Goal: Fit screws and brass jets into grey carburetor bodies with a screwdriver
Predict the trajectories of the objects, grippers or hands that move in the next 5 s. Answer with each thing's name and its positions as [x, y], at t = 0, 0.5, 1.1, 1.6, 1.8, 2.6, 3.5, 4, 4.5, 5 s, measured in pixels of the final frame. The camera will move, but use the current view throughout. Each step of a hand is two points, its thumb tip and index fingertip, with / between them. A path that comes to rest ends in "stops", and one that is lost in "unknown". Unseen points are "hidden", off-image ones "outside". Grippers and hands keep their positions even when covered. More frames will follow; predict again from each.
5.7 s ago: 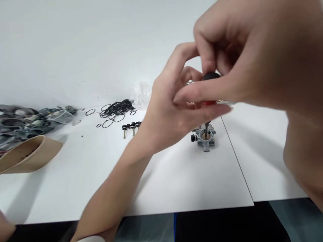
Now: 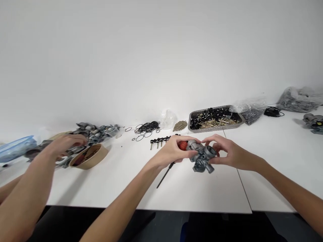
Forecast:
red-handled screwdriver: [173, 161] [199, 148] stops
grey carburetor body: [202, 157] [220, 157] [212, 151] [212, 151] [212, 151] [212, 150] [211, 159] stops
brass shaft with black head: hidden hidden hidden hidden [178, 139] [189, 156] [191, 159] [194, 158] [200, 161] [203, 160]
left hand: [197, 151]/[198, 144] [197, 134]/[197, 131] [188, 133]/[189, 132] [179, 136]/[181, 135] [181, 136]/[182, 137] [179, 140]/[176, 142] [191, 157]/[189, 157] [194, 155]/[191, 156] [199, 152]/[197, 164] [202, 164]/[205, 161]
right hand: [209, 161]/[202, 144] [219, 162]/[220, 155] [211, 155]/[211, 148] [213, 155]/[211, 148] [212, 155]/[210, 148] [212, 155]/[210, 148] [210, 166]/[210, 156] stops

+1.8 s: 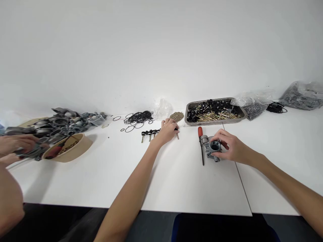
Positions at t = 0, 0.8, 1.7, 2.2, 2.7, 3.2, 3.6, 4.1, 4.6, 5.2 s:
grey carburetor body: [212, 148] [212, 148] [210, 157] stops
brass shaft with black head: [174, 132] [185, 151] [188, 156] [191, 155] [198, 158] [202, 158] [203, 158] [203, 158] [203, 156] [201, 158]
left hand: [177, 129]/[178, 131] [174, 134]/[171, 135] [188, 155]/[186, 154] [191, 152]/[188, 152] [197, 150]/[195, 162] [201, 163]/[204, 160] [202, 159]/[200, 155] [202, 161]/[202, 158] [205, 160]/[200, 153] [200, 158]/[200, 157]
right hand: [212, 153]/[210, 144] [212, 153]/[210, 145] [209, 165]/[209, 154] [209, 165]/[209, 154] [208, 165]/[209, 154] [209, 167]/[210, 155] stops

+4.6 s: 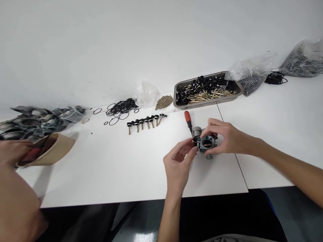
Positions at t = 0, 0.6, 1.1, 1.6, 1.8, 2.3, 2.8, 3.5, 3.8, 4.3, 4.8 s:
left hand: [198, 146]/[193, 139] [193, 145]/[193, 144] [194, 145]/[194, 144] [194, 147]/[194, 145] [193, 148]/[192, 144] [198, 148]/[195, 144] [195, 147]/[198, 144] [193, 144]/[190, 140] [189, 144]/[188, 142] [191, 144]/[191, 143] [196, 148]/[196, 146]

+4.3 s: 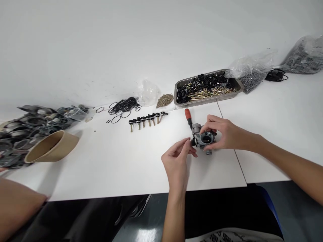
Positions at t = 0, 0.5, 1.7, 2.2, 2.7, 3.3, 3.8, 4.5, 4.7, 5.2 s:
red-handled screwdriver: [190, 124] [190, 124] [183, 127] [161, 105] [142, 103] stops
left hand: [191, 139]/[191, 139] [196, 143]/[196, 142] [190, 118]/[189, 108] [155, 96]/[156, 99] [137, 95]/[137, 100] [139, 96]/[140, 100] stops
right hand: [204, 149]/[202, 136] [204, 148]/[202, 136] [205, 152]/[202, 138] [205, 107]/[208, 105] [214, 73]/[214, 76] [213, 88]/[212, 88] [220, 87]/[213, 87] [231, 77]/[226, 78] [225, 91]/[221, 90] [220, 85]/[217, 83]

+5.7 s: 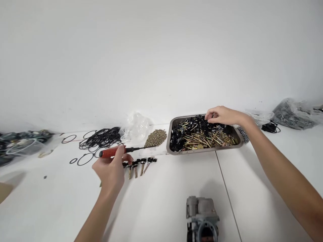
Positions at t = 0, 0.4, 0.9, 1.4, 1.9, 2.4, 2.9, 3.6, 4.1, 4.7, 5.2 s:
red-handled screwdriver: [126, 150] [124, 150] [127, 150] [128, 151] [114, 161] [147, 167] [149, 171] [151, 176] [158, 184] [159, 187] [153, 220]
round brass plate: hidden hidden hidden [216, 149] [216, 180] [219, 200] [213, 237] [208, 234] stops
small brass screw: hidden hidden hidden hidden hidden [186, 170] [188, 175] [193, 183] [204, 207] [206, 213] [205, 227]
left hand: [127, 145]/[123, 149] [125, 147]/[122, 151] [126, 146]/[122, 150] [125, 145]/[125, 148] [106, 151]/[104, 162] [137, 157]/[134, 168] [139, 157]/[136, 171] [140, 162]/[132, 181] [146, 169]/[144, 186] [151, 168]/[154, 182] [159, 199]/[154, 220]
right hand: [210, 122]/[206, 122] [200, 145]/[200, 145] [200, 141]/[202, 142] [216, 150]/[217, 149] [217, 188]/[216, 174] [219, 212]/[221, 195] [212, 239]/[203, 233] [202, 235]/[197, 230] [200, 226]/[197, 202] [199, 227]/[207, 213] [201, 214]/[209, 213]

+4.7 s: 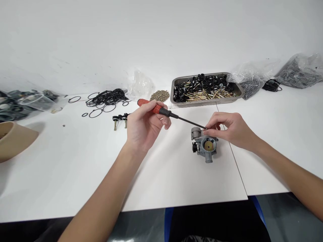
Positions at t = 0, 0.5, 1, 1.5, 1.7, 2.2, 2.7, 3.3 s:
red-handled screwdriver: [167, 113] [165, 108] [170, 75] [180, 92] [181, 94] [195, 98] [220, 99] [214, 102]
small brass screw: [206, 129] [206, 129] [208, 125] [206, 139] [206, 140] [206, 141] [210, 144] [211, 145]
left hand: [158, 96]/[162, 106] [169, 93]/[166, 106] [181, 61]/[186, 95] [195, 84]/[195, 105] [194, 86]/[199, 103] [214, 100]/[210, 94] unknown
right hand: [201, 135]/[207, 134] [203, 132]/[208, 134] [211, 149]/[204, 131] [214, 151]/[208, 145] [214, 152]/[207, 145] stops

